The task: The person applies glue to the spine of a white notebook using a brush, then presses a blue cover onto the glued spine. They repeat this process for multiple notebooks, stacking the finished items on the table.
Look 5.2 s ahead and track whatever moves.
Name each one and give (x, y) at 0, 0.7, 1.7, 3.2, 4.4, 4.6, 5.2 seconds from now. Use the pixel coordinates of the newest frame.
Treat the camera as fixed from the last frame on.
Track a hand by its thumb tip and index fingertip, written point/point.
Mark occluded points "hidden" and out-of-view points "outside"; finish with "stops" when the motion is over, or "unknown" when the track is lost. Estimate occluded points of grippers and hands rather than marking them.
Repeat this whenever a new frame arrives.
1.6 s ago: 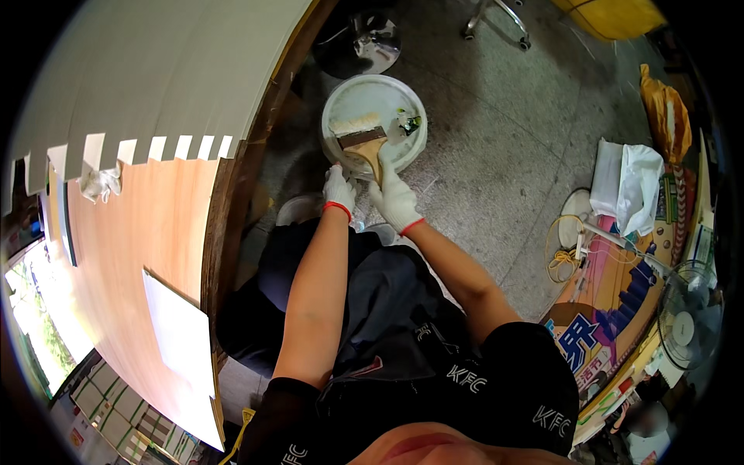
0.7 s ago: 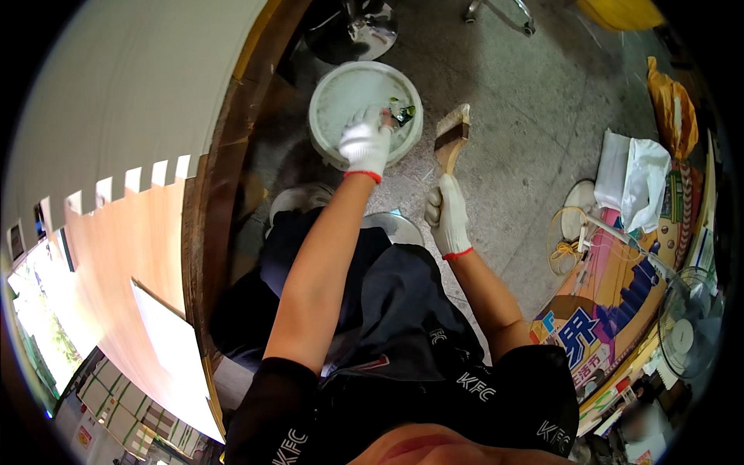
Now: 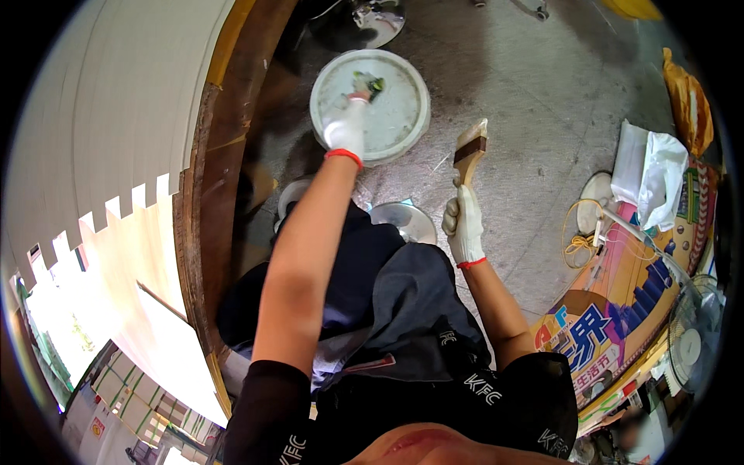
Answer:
wide wooden-handled glue brush: (470, 155) (465, 176) (459, 113) (396, 111) (434, 99) (463, 108) outside
round white bucket lid: (369, 105) (369, 105) (305, 102) (296, 139) (343, 112) (375, 103) (361, 137)
left hand: (364, 94)/(363, 99) (266, 112)/(265, 114) (286, 149)/(293, 150) (277, 184)/(281, 184) (299, 147)/(297, 150) (330, 127)/(318, 126) unknown
right hand: (464, 186)/(454, 182) (460, 205)/(453, 202) (463, 162)/(468, 142) (427, 144)/(420, 126) (457, 142)/(433, 131) (483, 157)/(456, 139) (541, 47)/outside

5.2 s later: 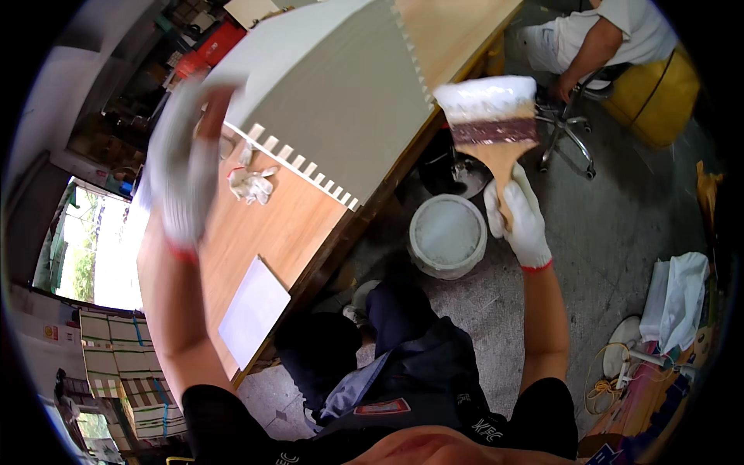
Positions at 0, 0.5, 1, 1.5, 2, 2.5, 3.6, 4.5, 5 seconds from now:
wide wooden-handled glue brush: (495, 136) (380, 112) (463, 64) (455, 69) (380, 102) (372, 86) (405, 137) (323, 224) (240, 239)
left hand: (241, 112)/(250, 82) (285, 77)/(301, 43) (287, 79)/(302, 40) (278, 89)/(300, 47) (274, 84)/(307, 35) (274, 87)/(305, 37) (272, 88)/(303, 40) (279, 87)/(305, 40) (279, 86)/(305, 41)
right hand: (504, 184)/(489, 164) (411, 149)/(407, 122) (438, 91)/(441, 83) (447, 100)/(453, 92) (415, 132)/(403, 107) (389, 136)/(398, 103) (415, 161)/(423, 132) (325, 269)/(344, 231) (279, 281)/(270, 241)

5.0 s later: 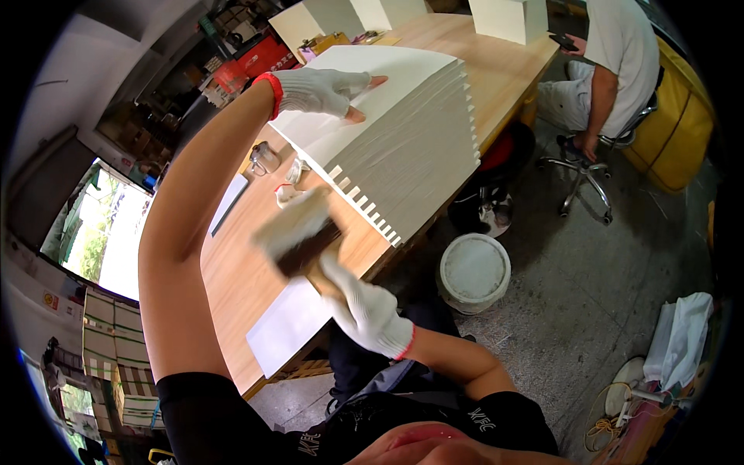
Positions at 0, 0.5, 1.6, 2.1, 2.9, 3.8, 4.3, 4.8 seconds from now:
wide wooden-handled glue brush: (308, 250) (396, 196) (463, 158) (463, 177) (440, 198) (414, 164) (462, 129) (454, 205)
left hand: (359, 119)/(382, 80) (353, 123)/(379, 79) (347, 127)/(385, 70) (346, 124)/(383, 67) (348, 111)/(387, 63) (354, 114)/(387, 70) (348, 113)/(379, 72) (350, 114)/(380, 68)
right hand: (338, 292)/(338, 256) (408, 230)/(415, 206) (472, 189)/(479, 163) (467, 206)/(476, 181) (438, 229)/(453, 205) (432, 206)/(440, 179) (466, 174)/(477, 151) (460, 233)/(469, 211)

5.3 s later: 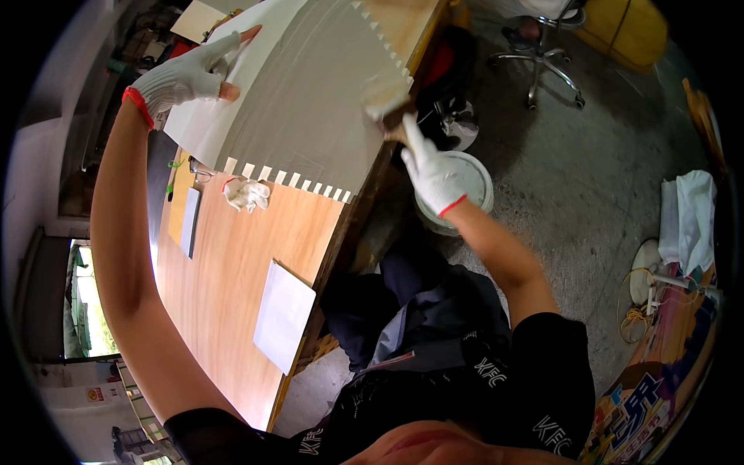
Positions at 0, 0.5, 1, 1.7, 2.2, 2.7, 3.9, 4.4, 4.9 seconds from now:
wide wooden-handled glue brush: (395, 117) (391, 111) (384, 134) (349, 209) (356, 147) (297, 117) (366, 36) (382, 59) (395, 99)
left hand: (231, 97)/(255, 29) (231, 94)/(253, 31) (235, 90)/(252, 35) (235, 89)/(251, 30) (243, 88)/(254, 31) (243, 90)/(257, 34) (230, 104)/(246, 41) (227, 102)/(247, 38) (237, 96)/(250, 33)
right hand: (416, 155)/(418, 122) (402, 148)/(404, 118) (388, 167)/(402, 132) (358, 255)/(365, 217) (359, 200)/(376, 158) (302, 185)/(319, 127) (403, 76)/(397, 38) (398, 106)/(406, 75) (398, 139)/(407, 111)

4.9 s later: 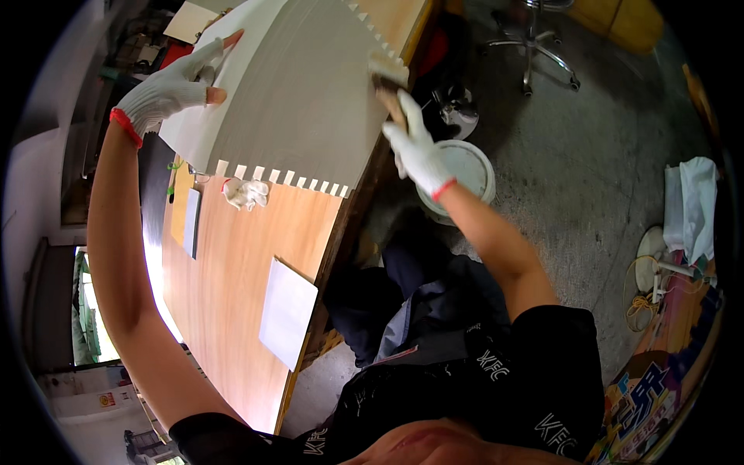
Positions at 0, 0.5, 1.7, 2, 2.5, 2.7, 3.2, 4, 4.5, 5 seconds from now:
wide wooden-handled glue brush: (389, 90) (346, 201) (257, 277) (330, 31) (384, 72) (342, 204) (347, 192) (259, 251) (302, 236) (404, 184)
left hand: (225, 98)/(235, 33) (222, 97)/(226, 38) (229, 92)/(238, 33) (225, 98)/(234, 37) (220, 100)/(231, 34) (219, 99)/(233, 34) (209, 100)/(221, 42) (230, 90)/(246, 33) (228, 98)/(236, 32) (226, 94)/(230, 52)
right hand: (394, 130)/(402, 102) (358, 244)/(364, 205) (306, 290)/(285, 238) (329, 87)/(353, 44) (389, 124)/(402, 91) (354, 247)/(357, 205) (356, 240)/(362, 197) (313, 296)/(288, 248) (344, 271)/(329, 223) (413, 213)/(416, 183)

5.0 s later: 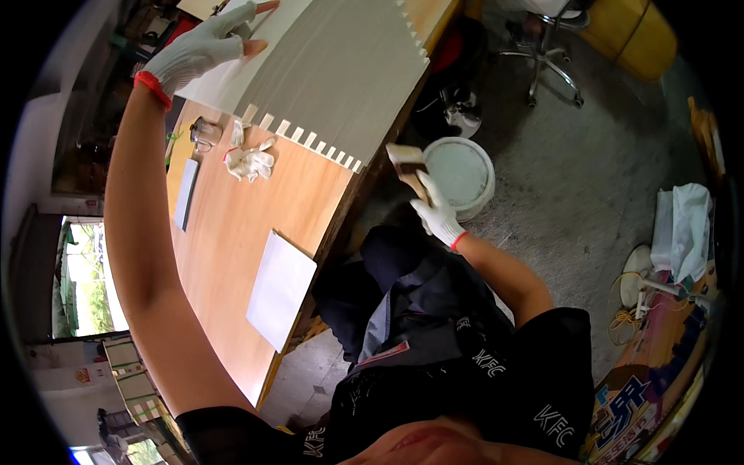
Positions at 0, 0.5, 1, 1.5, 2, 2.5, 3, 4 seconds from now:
wide wooden-handled glue brush: (410, 171) (452, 177) (458, 197) (458, 197) (458, 197) (458, 197) hidden hidden
white notebook block: (242, 40) (246, 37) (252, 13) (196, 178) (247, 258) (249, 259) (248, 259) (249, 265)
left hand: (260, 48)/(268, 12) (200, 91)/(217, 96) (203, 45)/(218, 53) (159, 238)/(173, 232) (241, 303)/(239, 293) (262, 313)/(242, 313) (289, 327)/(269, 327) (289, 330)/(269, 331)
right hand: (415, 201)/(421, 172) (449, 188)/(456, 158) (450, 232)/(448, 216) (328, 199)/(316, 199) (264, 217)/(273, 218) (278, 220)/(278, 191) (314, 248)/(296, 213) (315, 250)/(295, 215)

